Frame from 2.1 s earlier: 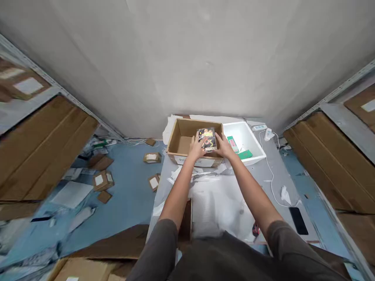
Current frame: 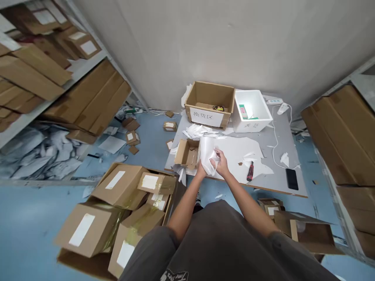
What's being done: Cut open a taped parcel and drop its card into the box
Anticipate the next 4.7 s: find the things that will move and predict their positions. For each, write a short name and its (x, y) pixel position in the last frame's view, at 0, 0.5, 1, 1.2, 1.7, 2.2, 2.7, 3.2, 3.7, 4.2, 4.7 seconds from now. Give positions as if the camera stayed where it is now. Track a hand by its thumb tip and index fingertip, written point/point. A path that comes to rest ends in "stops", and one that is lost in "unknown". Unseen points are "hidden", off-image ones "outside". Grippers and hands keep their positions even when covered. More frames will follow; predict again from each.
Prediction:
white foam wrapping sheet: (209, 155) (190, 145) (198, 152) (200, 155) (210, 158) (295, 187) (319, 232) stops
small open cardboard box: (187, 154) (189, 157) (198, 157) (197, 157) (208, 157) (299, 188) (319, 241) stops
taped cardboard parcel with white labels: (135, 239) (135, 239) (135, 239) (135, 239) (135, 239) (135, 239) (135, 239) (135, 239) (135, 239) (135, 239) (140, 246)
left hand: (214, 161)/(215, 158) (180, 163)/(181, 156) (189, 173)/(188, 167) (189, 170)/(188, 167) (200, 171)/(201, 170) (297, 204)/(298, 203) (349, 235)/(358, 230) (295, 189)/(298, 181) (177, 198)/(171, 187) (105, 276)/(90, 274) (151, 262)/(138, 265)
right hand: (211, 159)/(212, 150) (190, 152)/(188, 149) unknown

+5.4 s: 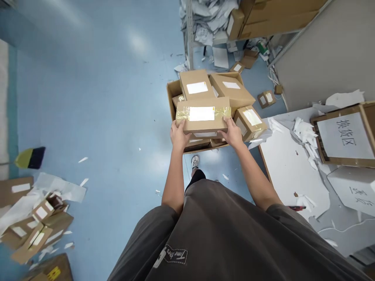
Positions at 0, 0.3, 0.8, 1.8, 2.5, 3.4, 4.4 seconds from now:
taped cardboard parcel with white labels: (203, 116) (228, 103) (316, 146) (289, 163) (289, 156) (299, 162) (301, 162)
left hand: (191, 133)/(184, 121) (213, 118)/(213, 97) (313, 150)/(334, 137) (303, 145)/(311, 145) (288, 162)/(294, 159) (341, 156)/(340, 146) (343, 155)/(348, 147)
right hand: (217, 131)/(222, 117) (250, 126)/(264, 109) (344, 184)/(370, 181) (299, 167)/(307, 170) (292, 174)/(302, 171) (346, 170)/(350, 171) (350, 175)/(360, 175)

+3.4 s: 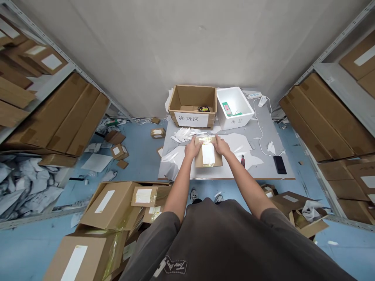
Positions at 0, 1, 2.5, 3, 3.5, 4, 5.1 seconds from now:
left hand: (201, 143)/(195, 137) (199, 145)/(195, 137) (198, 140)/(193, 134) (200, 165)/(196, 152) (200, 145)/(192, 137) (206, 169)/(202, 157) (199, 172)/(195, 156)
right hand: (213, 142)/(216, 135) (215, 145)/(217, 136) (212, 139)/(214, 134) (213, 164)/(215, 151) (212, 142)/(218, 135) (215, 170)/(217, 156) (213, 169)/(214, 157)

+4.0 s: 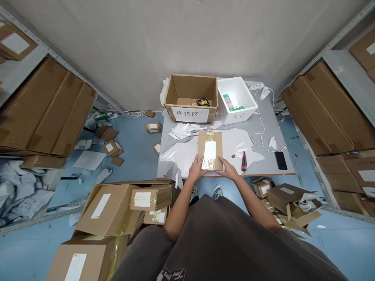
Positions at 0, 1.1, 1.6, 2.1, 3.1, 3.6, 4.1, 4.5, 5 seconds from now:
left hand: (208, 169)/(203, 156) (201, 171)/(196, 155) (205, 170)/(195, 155) (204, 171)/(196, 155) (201, 172)/(193, 158) (203, 169)/(197, 156) (202, 171)/(193, 157) (204, 170)/(200, 157) (204, 168)/(200, 154)
right hand: (217, 169)/(218, 155) (215, 168)/(216, 155) (213, 166)/(212, 156) (215, 170)/(215, 158) (213, 172)/(211, 160) (215, 168)/(213, 158) (211, 172)/(208, 160) (218, 167)/(217, 157) (257, 167)/(261, 158)

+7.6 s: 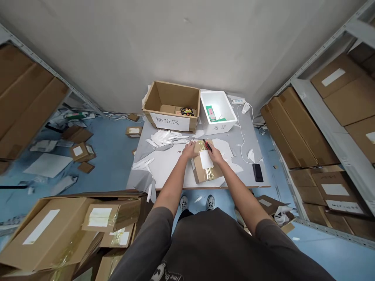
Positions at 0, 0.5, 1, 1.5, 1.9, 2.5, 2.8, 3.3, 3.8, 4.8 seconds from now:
taped cardboard parcel with white labels: (206, 161) (205, 165) (208, 167) (207, 168) (208, 166) (208, 167) (208, 166) (209, 168) (209, 169) (199, 172)
red and black utility knife: (208, 147) (204, 153) (206, 154) (208, 162) (213, 173) (220, 192) (221, 193) (226, 191) (236, 182) (227, 176)
left hand: (199, 154)/(195, 141) (198, 160)/(194, 148) (200, 161)/(196, 150) (201, 161)/(197, 150) (200, 160)/(197, 150) (201, 160)/(196, 149) (201, 160)/(196, 149) (202, 174)/(210, 167) (205, 183)/(214, 173) (207, 189)/(210, 172)
right hand: (209, 151)/(207, 142) (205, 156)/(202, 148) (203, 160)/(203, 151) (208, 169)/(208, 159) (214, 181)/(212, 171) (224, 200)/(219, 187) (225, 203)/(220, 189) (230, 199)/(226, 186) (236, 188)/(239, 178) (229, 179)/(227, 178)

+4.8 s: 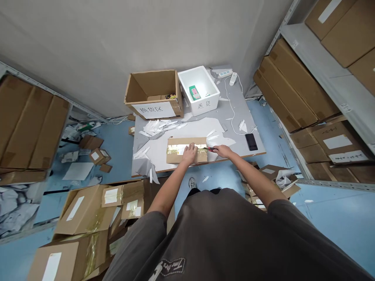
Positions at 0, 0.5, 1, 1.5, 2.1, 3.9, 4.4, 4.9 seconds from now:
taped cardboard parcel with white labels: (187, 150) (187, 149) (186, 149) (186, 149) (187, 151) (187, 150) (184, 144) (177, 144)
red and black utility knife: (213, 149) (216, 156) (215, 153) (213, 148) (215, 149) hidden (200, 144) hidden
left hand: (196, 164)/(198, 148) (198, 162)/(197, 148) (199, 149)/(201, 138) (197, 148)/(200, 142) (198, 148)/(199, 143) (171, 139)/(173, 136) (173, 153)/(172, 145) (171, 162)/(178, 152)

